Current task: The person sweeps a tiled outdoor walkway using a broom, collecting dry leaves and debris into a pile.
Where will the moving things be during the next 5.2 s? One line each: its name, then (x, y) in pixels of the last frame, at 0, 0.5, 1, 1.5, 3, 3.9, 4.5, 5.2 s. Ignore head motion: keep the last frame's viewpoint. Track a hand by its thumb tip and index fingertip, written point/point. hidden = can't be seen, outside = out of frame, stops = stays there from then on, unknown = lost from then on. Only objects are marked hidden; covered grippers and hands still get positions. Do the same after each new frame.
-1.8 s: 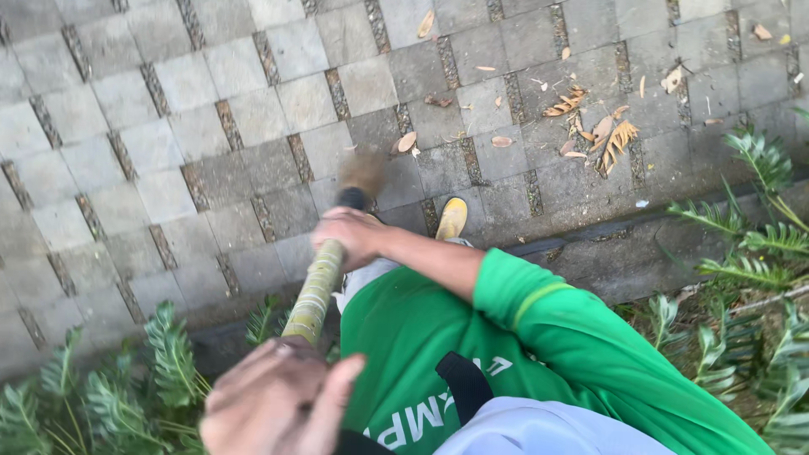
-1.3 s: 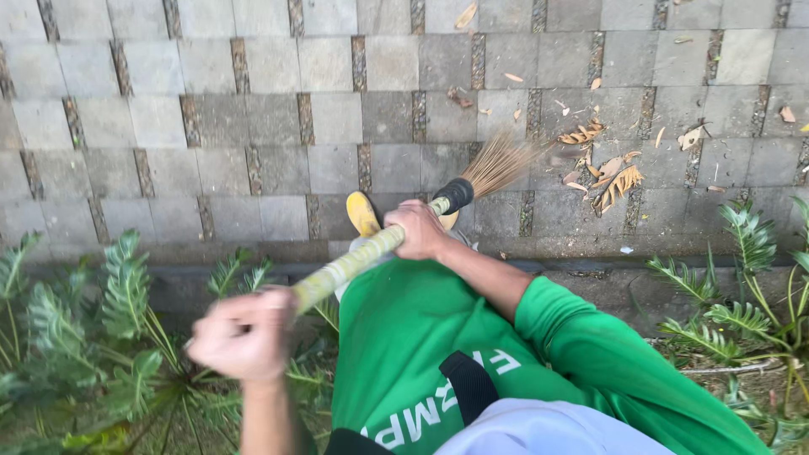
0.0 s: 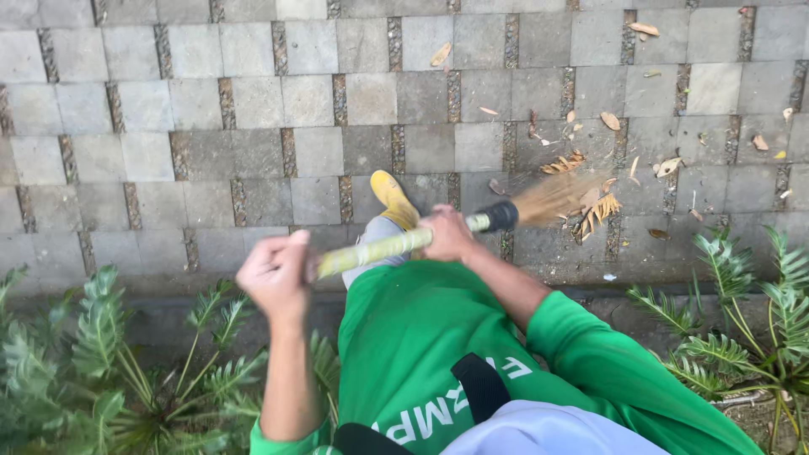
stick broom with yellow-green handle: (417, 239) (399, 117) (352, 28) (413, 17) outside outside outside outside
left hand: (302, 231)/(300, 242) (423, 134)/(413, 136) (389, 33)/(374, 40) outside outside outside outside outside
right hand: (422, 251)/(421, 238) (389, 147)/(391, 133) (337, 90)/(353, 73) (410, 97)/(415, 84) outside outside outside outside

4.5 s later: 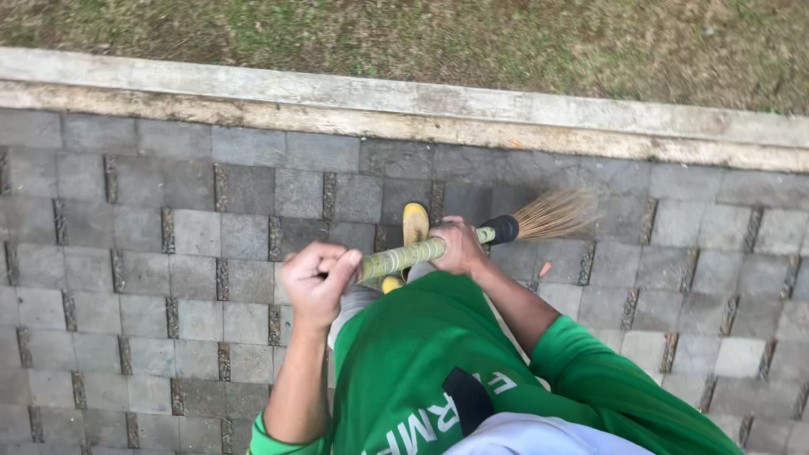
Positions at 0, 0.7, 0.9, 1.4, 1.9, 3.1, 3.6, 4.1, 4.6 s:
stick broom with yellow-green handle: (430, 249) (503, 347) (514, 352) (550, 425) outside outside outside outside outside
left hand: (358, 248)/(352, 258) outside/(479, 454) (539, 432)/(519, 431) outside outside outside outside outside outside
right hand: (426, 248)/(429, 239) (471, 318)/(476, 306) (475, 322)/(491, 320) (488, 377)/(504, 372) (561, 434)/(574, 432) (651, 448)/(662, 445) outside outside outside

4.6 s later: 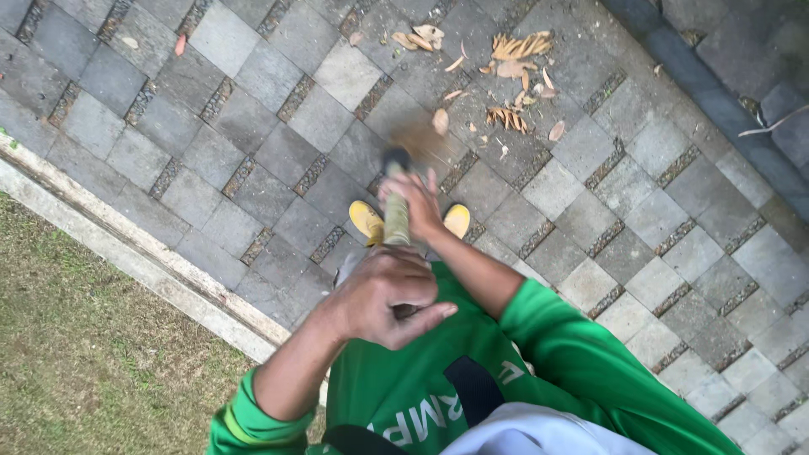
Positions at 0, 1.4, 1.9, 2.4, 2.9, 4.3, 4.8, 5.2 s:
stick broom with yellow-green handle: (397, 210) (548, 198) (547, 165) outside outside outside outside outside
left hand: (447, 310)/(398, 312) (606, 253)/(556, 251) (594, 303)/(528, 274) (594, 117)/(537, 110) outside outside outside outside
right hand: (385, 209)/(385, 199) (512, 199)/(519, 183) (498, 179)/(505, 159) (427, 26)/(432, 2) (377, 53)/(373, 29) outside outside outside

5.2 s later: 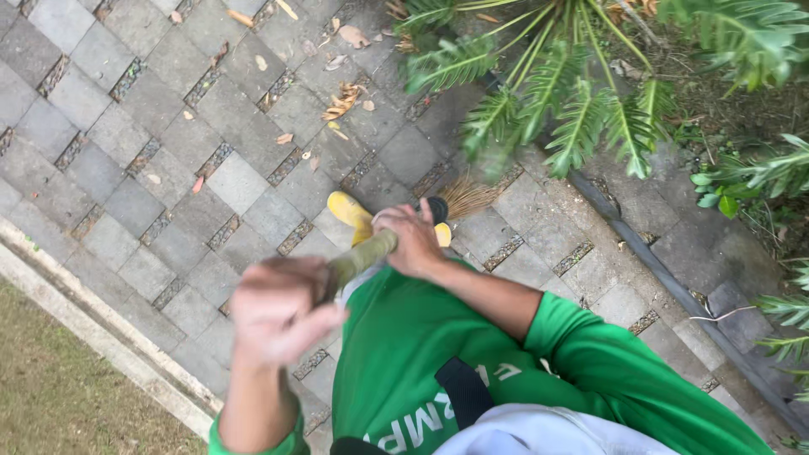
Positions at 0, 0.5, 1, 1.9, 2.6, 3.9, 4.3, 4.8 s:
stick broom with yellow-green handle: (380, 244) (260, 166) (204, 83) outside outside outside outside outside
left hand: (353, 314)/(291, 326) (140, 265)/(95, 270) (151, 233)/(74, 209) outside outside outside outside outside
right hand: (381, 250)/(377, 237) (296, 199)/(290, 176) (257, 114)/(251, 101) (265, 37)/(263, 13) outside outside outside outside

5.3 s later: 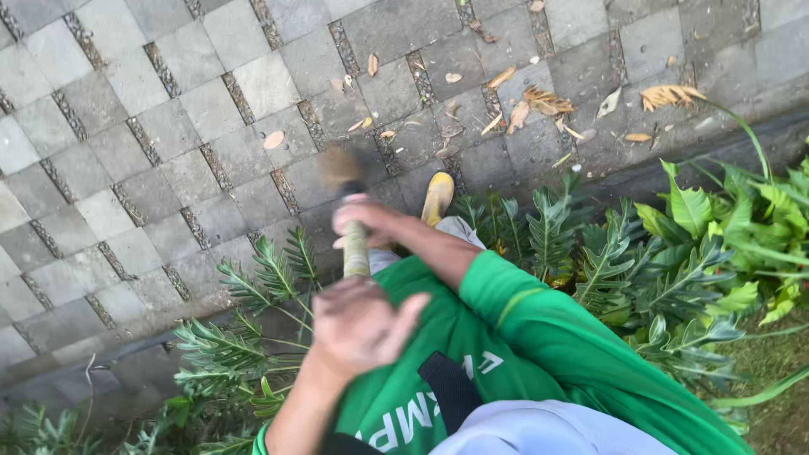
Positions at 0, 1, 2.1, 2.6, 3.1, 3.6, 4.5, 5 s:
stick broom with yellow-green handle: (354, 236) (310, 274) (216, 298) (340, 194) (391, 83) (352, 23) outside outside
left hand: (401, 297)/(363, 331) (332, 410)/(315, 416) (22, 450)/outside (198, 240)/(206, 277) (359, 85)/(327, 129) (398, 61)/(338, 97) outside outside
right hand: (347, 253)/(345, 236) (320, 271)/(327, 258) (282, 276)/(277, 269) (375, 194)/(370, 186) (391, 122)/(396, 110) (358, 79)/(362, 58) outside outside

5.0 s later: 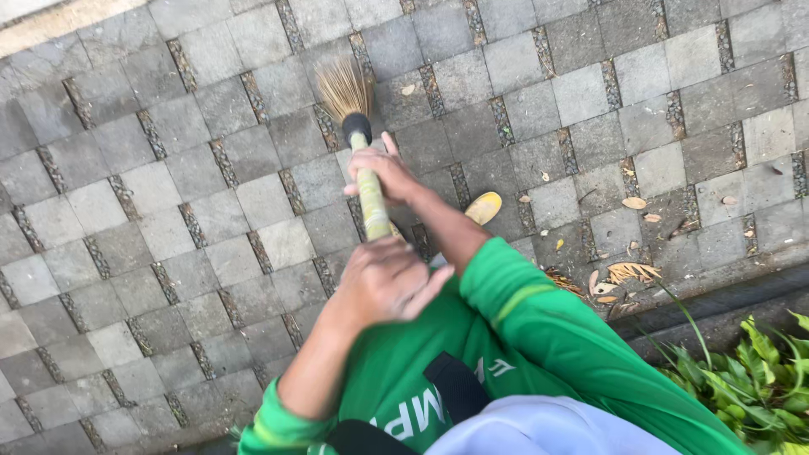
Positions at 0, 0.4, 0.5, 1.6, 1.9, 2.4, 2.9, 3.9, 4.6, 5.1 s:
stick broom with yellow-green handle: (368, 186) (455, 206) (468, 185) (613, 151) (632, 149) (700, 151) (791, 60) outside outside outside
left hand: (439, 272)/(400, 289) (347, 261)/(345, 298) (460, 274)/(421, 294) (658, 98)/(589, 137) (659, 161)/(624, 161) (747, 200)/(708, 183) outside outside outside outside
right hand: (351, 200)/(364, 187) (438, 223)/(442, 211) (438, 195)/(450, 184) (554, 169)/(562, 161) (577, 156)/(590, 154) (636, 152)/(649, 156) (682, 73)/(693, 85) (799, 8)/outside outside outside

